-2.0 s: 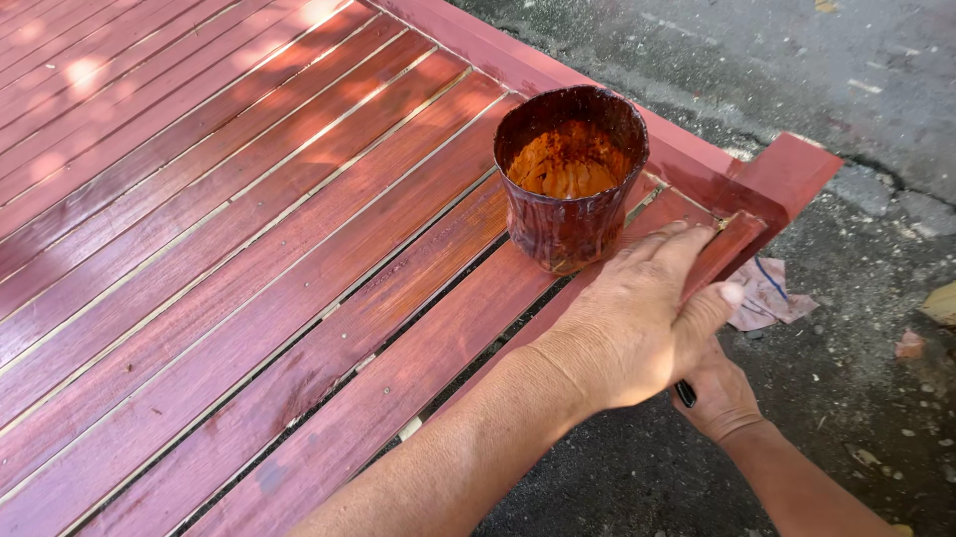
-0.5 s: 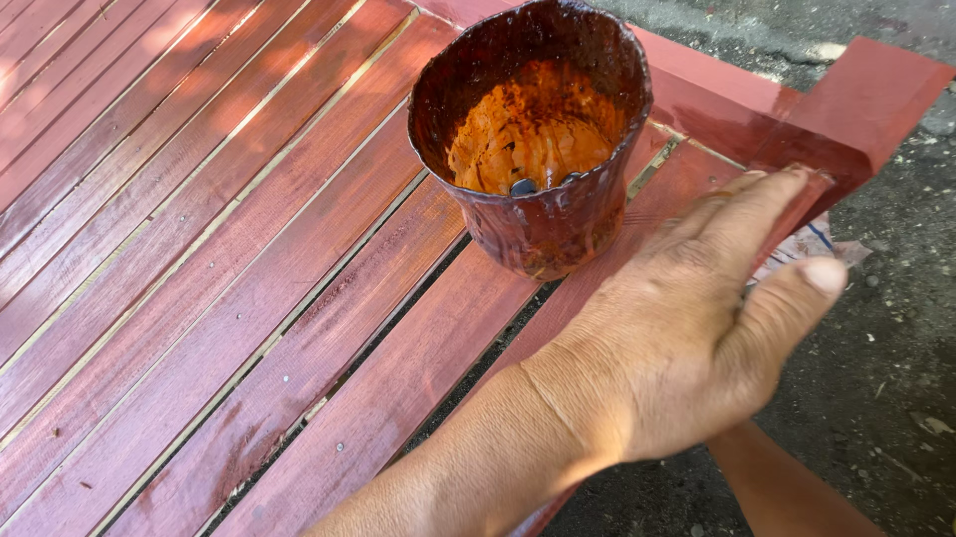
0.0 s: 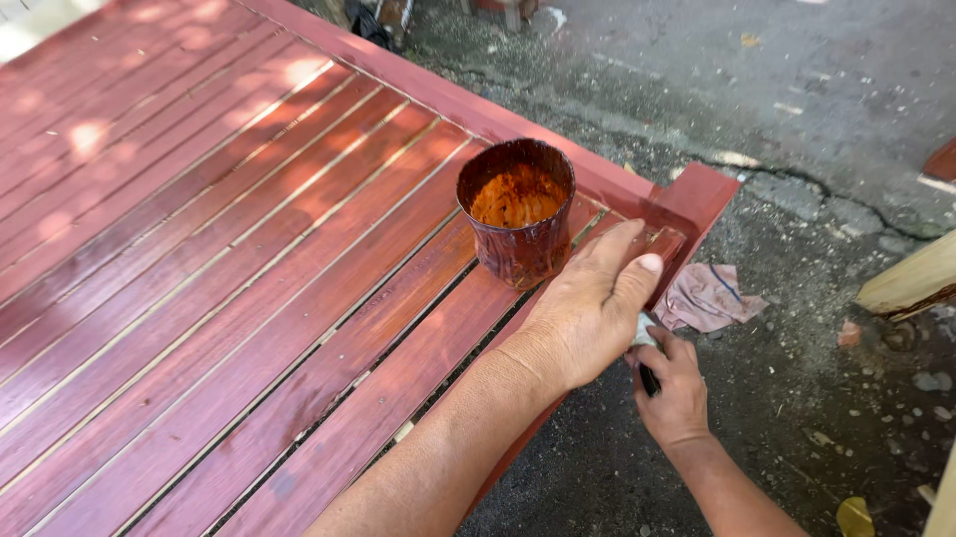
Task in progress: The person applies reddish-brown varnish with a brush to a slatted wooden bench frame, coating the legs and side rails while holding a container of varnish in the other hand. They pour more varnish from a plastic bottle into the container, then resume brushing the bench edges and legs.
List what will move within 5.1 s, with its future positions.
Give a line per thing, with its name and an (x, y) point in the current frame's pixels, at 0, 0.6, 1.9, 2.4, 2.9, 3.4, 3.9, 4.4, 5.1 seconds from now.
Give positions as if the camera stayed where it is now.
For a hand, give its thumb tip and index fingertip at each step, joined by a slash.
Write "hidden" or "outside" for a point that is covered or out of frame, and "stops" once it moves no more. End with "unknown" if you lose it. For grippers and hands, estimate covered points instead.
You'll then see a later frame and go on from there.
paintbrush with black handle: (645, 343) (665, 322) (686, 322) (687, 351) (660, 334) (667, 328) (681, 316) (721, 312) (648, 363)
left hand: (651, 260)/(630, 221) (638, 244)/(618, 212) (632, 232)/(622, 205) (630, 245)/(618, 217) (636, 250)/(625, 227) (645, 246)/(631, 220) (630, 243)/(618, 217) (627, 229)/(615, 201) (622, 246)/(616, 217)
right hand: (635, 368)/(631, 353) (651, 322)/(660, 320) (660, 352)/(679, 340) (673, 371)/(686, 361) (645, 352)/(651, 346) (652, 344)/(658, 337) (664, 324)/(672, 321) (698, 329)/(714, 330) (624, 375)/(633, 370)

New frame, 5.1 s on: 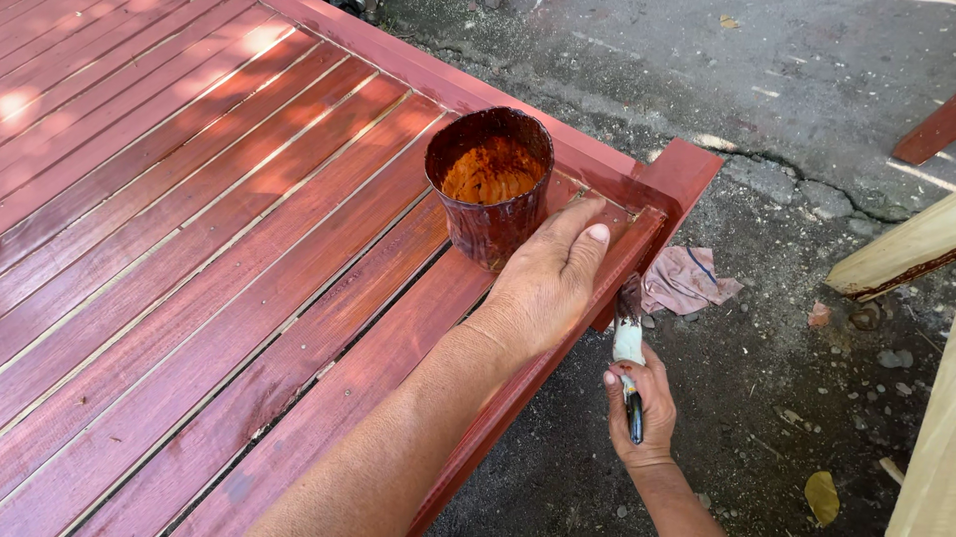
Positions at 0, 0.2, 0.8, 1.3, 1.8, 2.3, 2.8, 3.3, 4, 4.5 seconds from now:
varnish-stained plastic cup: (490, 183) (490, 183) (490, 183) (490, 183) (490, 183) (490, 183) (490, 183) (515, 211) (543, 228) (515, 230)
paintbrush with black handle: (629, 351) (625, 349) (650, 325) (641, 328) (636, 337) (653, 343) (707, 313) (692, 313) (568, 234) (518, 248)
left hand: (601, 230)/(595, 201) (598, 229)/(593, 203) (602, 227)/(597, 203) (600, 232)/(597, 209) (589, 234)/(583, 211) (582, 235)/(577, 208) (557, 259)/(563, 243) (523, 312)/(455, 220) (592, 323)/(520, 236) (573, 310)/(507, 250)
right hand: (605, 363)/(614, 358) (602, 365)/(611, 357) (647, 337)/(657, 332) (661, 334)/(665, 324) (659, 337)/(651, 325) (677, 347)/(677, 334) (709, 327)/(713, 320) (691, 337)/(693, 325) (587, 288)/(571, 250) (552, 275)/(542, 249)

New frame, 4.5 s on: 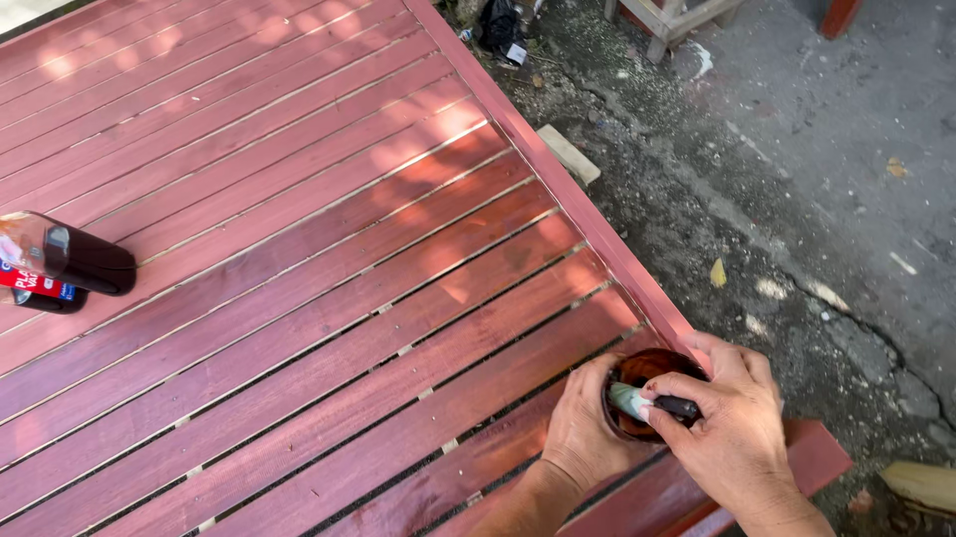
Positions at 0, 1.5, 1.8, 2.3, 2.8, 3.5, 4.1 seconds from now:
varnish-stained plastic cup: (651, 395) (447, 266) stops
paintbrush with black handle: (645, 403) (457, 273) stops
varnish bottle with red and blue label: (36, 288) (36, 288) (36, 288) (36, 288) (33, 278) (202, 353) (367, 391)
left hand: (660, 438)/(617, 358) (354, 323)/(316, 284) (231, 285)/(162, 251) (42, 233)/outside (81, 254)/(71, 252) (248, 279)/(239, 277) (409, 240)/(429, 250)
right hand: (656, 410)/(656, 386) (340, 289)/(343, 240) (271, 302)/(273, 255) (194, 318)/(183, 278) (228, 336)/(221, 308) (250, 392)/(274, 277) (387, 401)/(399, 320)

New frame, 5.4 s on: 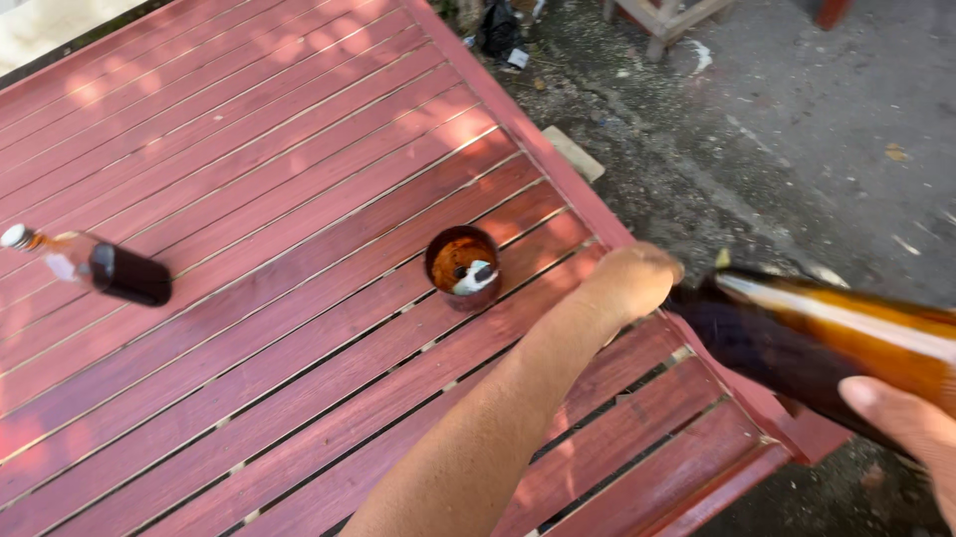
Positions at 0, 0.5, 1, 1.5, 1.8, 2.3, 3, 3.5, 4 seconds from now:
varnish bottle with red and blue label: (829, 351) outside (858, 416) (800, 364) (695, 330) (605, 392) (582, 274) (565, 264) (587, 270)
left hand: (668, 262)/(670, 270) (775, 332)/(757, 326) (775, 349)/(767, 339) (711, 222)/(729, 212) (718, 232)/(751, 236) (651, 254)/(700, 247) (550, 241)/(560, 201) (514, 221)/(514, 217) (453, 223)/(446, 223)
right hand: (830, 385)/(834, 347) outside (868, 436)/(927, 410) (867, 399)/(867, 349) (609, 355)/(743, 276) (634, 455)/(554, 351) (568, 332)/(610, 206) (568, 326)/(569, 205) (595, 326)/(581, 213)

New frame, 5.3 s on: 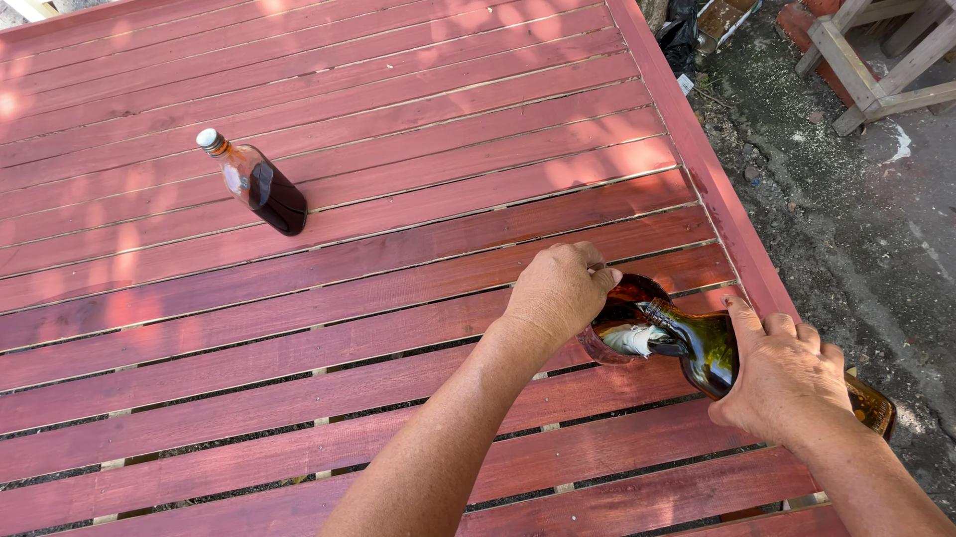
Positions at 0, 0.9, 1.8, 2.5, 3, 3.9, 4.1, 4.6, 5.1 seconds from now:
varnish bottle with red and blue label: (739, 362) (723, 339) (744, 356) (734, 349) (727, 320) (731, 303) (727, 309) (719, 375) (609, 329)
left hand: (618, 272)/(599, 271) (657, 294)/(660, 267) (602, 264)/(605, 249) (602, 281)/(611, 262) (649, 279)/(657, 258) (689, 247)/(646, 241) (681, 220)/(629, 261) (699, 195)/(648, 221) (580, 234)/(619, 162)
right hand: (718, 420)/(737, 301) (699, 391)/(742, 275) (720, 411)/(736, 290) (704, 399)/(725, 281) (693, 375)/(731, 252) (689, 359)/(759, 228) (691, 367)/(743, 221) (692, 421)/(664, 267) (575, 388)/(592, 247)

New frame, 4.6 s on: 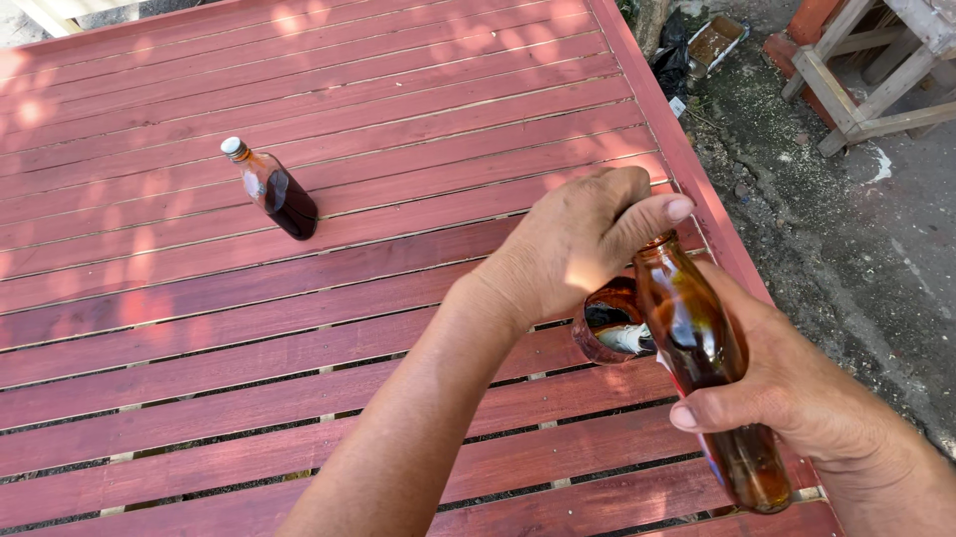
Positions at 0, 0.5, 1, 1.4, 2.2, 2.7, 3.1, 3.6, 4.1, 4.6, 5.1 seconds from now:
varnish-stained plastic cup: (609, 322) (609, 322) (609, 322) (609, 322) (632, 329) (640, 332) (815, 363) outside outside outside outside
paintbrush with black handle: (627, 339) (627, 339) (627, 339) (641, 344) (657, 351) (660, 357) (871, 398) outside outside outside outside
varnish bottle with red and blue label: (705, 365) (607, 327) (539, 353) (515, 294) (490, 275) (490, 275) (490, 275) (490, 275) (490, 275) (490, 275) hidden
left hand: (687, 205)/(641, 230) (579, 239)/(615, 174) (605, 238)/(620, 217) (547, 218)/(548, 215) (581, 340)/(596, 296) (637, 386)/(593, 305) (816, 451)/(750, 302) outside outside outside outside
right hand: (683, 415)/(656, 274) (573, 385)/(589, 256) (531, 397)/(538, 287) (544, 327)/(571, 233) (640, 355)/(671, 307) (649, 359)/(669, 331) (855, 395)/(858, 359) outside outside outside outside

